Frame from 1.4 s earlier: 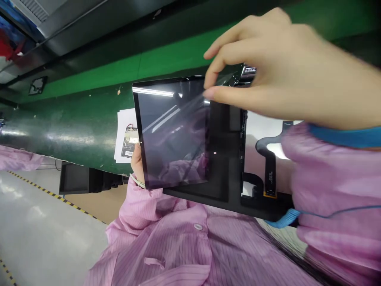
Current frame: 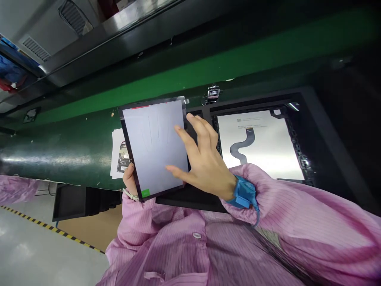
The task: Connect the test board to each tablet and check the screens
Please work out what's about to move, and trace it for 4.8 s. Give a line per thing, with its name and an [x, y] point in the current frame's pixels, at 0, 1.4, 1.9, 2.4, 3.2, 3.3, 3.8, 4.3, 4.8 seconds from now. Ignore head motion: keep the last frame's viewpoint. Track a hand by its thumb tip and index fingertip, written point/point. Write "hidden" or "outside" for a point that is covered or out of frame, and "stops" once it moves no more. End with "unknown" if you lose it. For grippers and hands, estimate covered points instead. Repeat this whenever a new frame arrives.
tablet screen panel: [156, 148] [159, 150] [157, 150] [158, 146] [161, 148] [161, 148] [163, 149] [180, 151] [177, 151]
clear protective film: [156, 143] hidden [165, 139] [170, 139] [189, 164] [189, 162] hidden hidden hidden
left hand: [130, 161]/[137, 155] [134, 159]/[142, 159] [133, 153]/[145, 148] [134, 150]/[142, 148] [134, 150]/[142, 145] [134, 149]/[141, 144] [154, 144]/[159, 137] [133, 165]/[137, 160] [135, 171]/[141, 162]

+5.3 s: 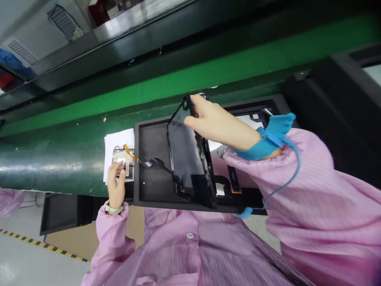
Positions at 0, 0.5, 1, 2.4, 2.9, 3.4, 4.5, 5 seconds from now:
tablet screen panel: [190, 153] [172, 157] [167, 158] [165, 159] [132, 132] [96, 103] stops
tablet screen panel: [241, 147] [241, 147] [241, 147] [241, 147] [241, 147] [241, 147] [261, 147] [261, 148]
test board's yellow flex cable: [129, 152] [133, 154] [138, 156] [124, 151] stops
left hand: [124, 170]/[124, 161] [137, 152]/[135, 158] [137, 154]/[138, 159] [148, 163]/[143, 157] unknown
right hand: [183, 120]/[182, 110] [182, 136]/[181, 135] [139, 162]/[142, 164] [159, 122]/[162, 116] [222, 163]/[225, 150] [208, 152]/[218, 131] [236, 154]/[246, 133] [240, 158]/[279, 142]

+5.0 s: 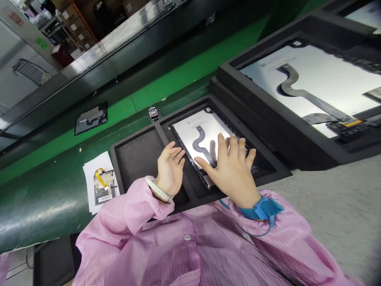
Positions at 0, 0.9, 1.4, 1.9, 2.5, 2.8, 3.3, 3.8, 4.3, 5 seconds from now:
tablet screen panel: [210, 143] [160, 160] [125, 172] [136, 178] [140, 178] stops
test board's yellow flex cable: [100, 176] [100, 176] [100, 176] [100, 176] [100, 176] [93, 163] [102, 170] [113, 178] [114, 180] [114, 181]
left hand: [175, 148]/[174, 142] [145, 191]/[143, 175] [113, 201]/[119, 173] unknown

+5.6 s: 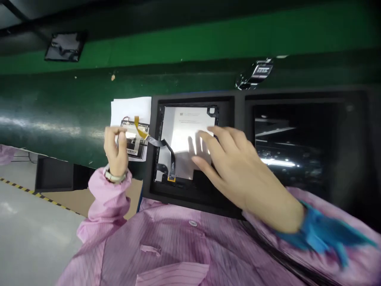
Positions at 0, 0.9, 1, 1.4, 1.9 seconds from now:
tablet screen panel: [186, 146] [190, 150] [189, 149] [189, 152] [140, 144]
left hand: [129, 136]/[133, 130] [147, 168]/[150, 157] [153, 172]/[155, 160] [149, 164]/[150, 150] [121, 136]/[124, 127]
right hand: [193, 157]/[196, 134] [194, 182]/[203, 153] [192, 182]/[202, 153] [197, 218]/[190, 153] [144, 186]/[147, 154]

